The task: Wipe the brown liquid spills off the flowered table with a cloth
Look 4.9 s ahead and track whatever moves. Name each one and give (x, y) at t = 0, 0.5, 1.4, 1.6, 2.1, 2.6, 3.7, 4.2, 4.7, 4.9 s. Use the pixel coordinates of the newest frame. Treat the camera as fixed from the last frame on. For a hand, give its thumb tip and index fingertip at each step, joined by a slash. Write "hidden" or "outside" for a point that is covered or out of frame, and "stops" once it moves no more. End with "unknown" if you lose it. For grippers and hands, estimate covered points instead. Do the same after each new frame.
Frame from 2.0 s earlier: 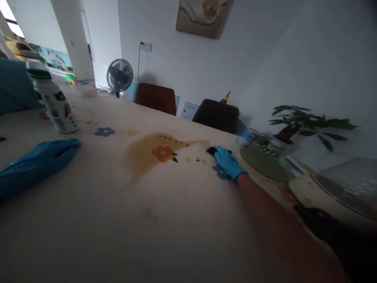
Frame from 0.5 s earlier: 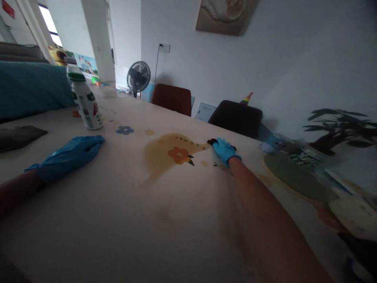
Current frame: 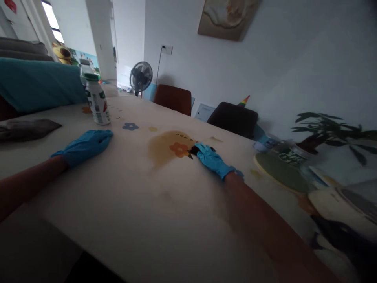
dark wiping cloth: (197, 150) (197, 194) (195, 142) (194, 135) (180, 147) (174, 179) hidden (174, 137) (158, 159) (166, 172)
right hand: (198, 153)/(195, 146) (197, 200)/(188, 184) unknown

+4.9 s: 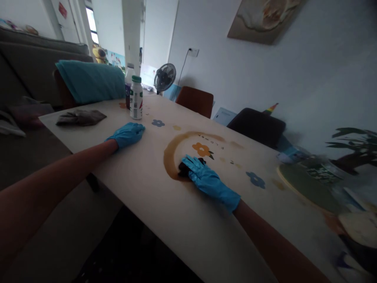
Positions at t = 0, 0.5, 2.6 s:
dark wiping cloth: (188, 168) (204, 183) hidden
right hand: (188, 172)/(181, 161) (209, 188)/(195, 175) unknown

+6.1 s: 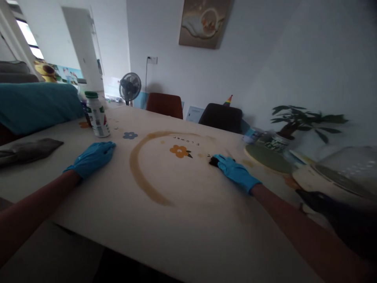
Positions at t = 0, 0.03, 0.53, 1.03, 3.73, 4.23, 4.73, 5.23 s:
dark wiping cloth: (216, 161) (217, 164) (204, 179) (190, 142) (138, 171) (179, 185) (203, 183) (215, 185)
left hand: (109, 149)/(114, 145) (109, 149)/(114, 145) (110, 150)/(114, 145) (110, 149)/(115, 147) (109, 148)/(115, 146) (109, 148)/(114, 147) (131, 143)/(139, 139) (216, 200)/(223, 181)
right hand: (219, 165)/(214, 159) (219, 165)/(214, 159) (203, 182)/(196, 171) (185, 144)/(189, 142) (131, 175)/(129, 176) (181, 192)/(178, 196) (248, 184)/(236, 173) (289, 187)/(274, 181)

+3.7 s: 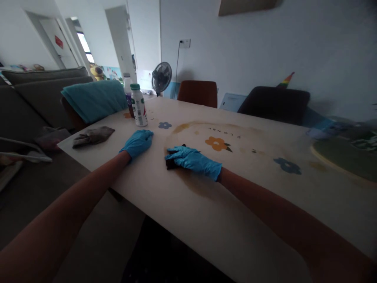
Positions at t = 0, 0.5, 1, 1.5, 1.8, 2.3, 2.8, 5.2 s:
dark wiping cloth: (174, 160) (219, 180) (249, 183) (266, 187) (290, 185) (274, 142) (317, 183) (327, 202)
left hand: (147, 137)/(151, 136) (147, 137)/(150, 136) (168, 133)/(174, 130) (265, 205)/(275, 185) (293, 200)/(298, 183) (281, 151)/(280, 143) (301, 183)/(324, 196) (327, 204)/(325, 197)
right hand: (169, 163)/(168, 164) (224, 189)/(220, 192) (328, 196)/(304, 178) outside outside outside outside outside

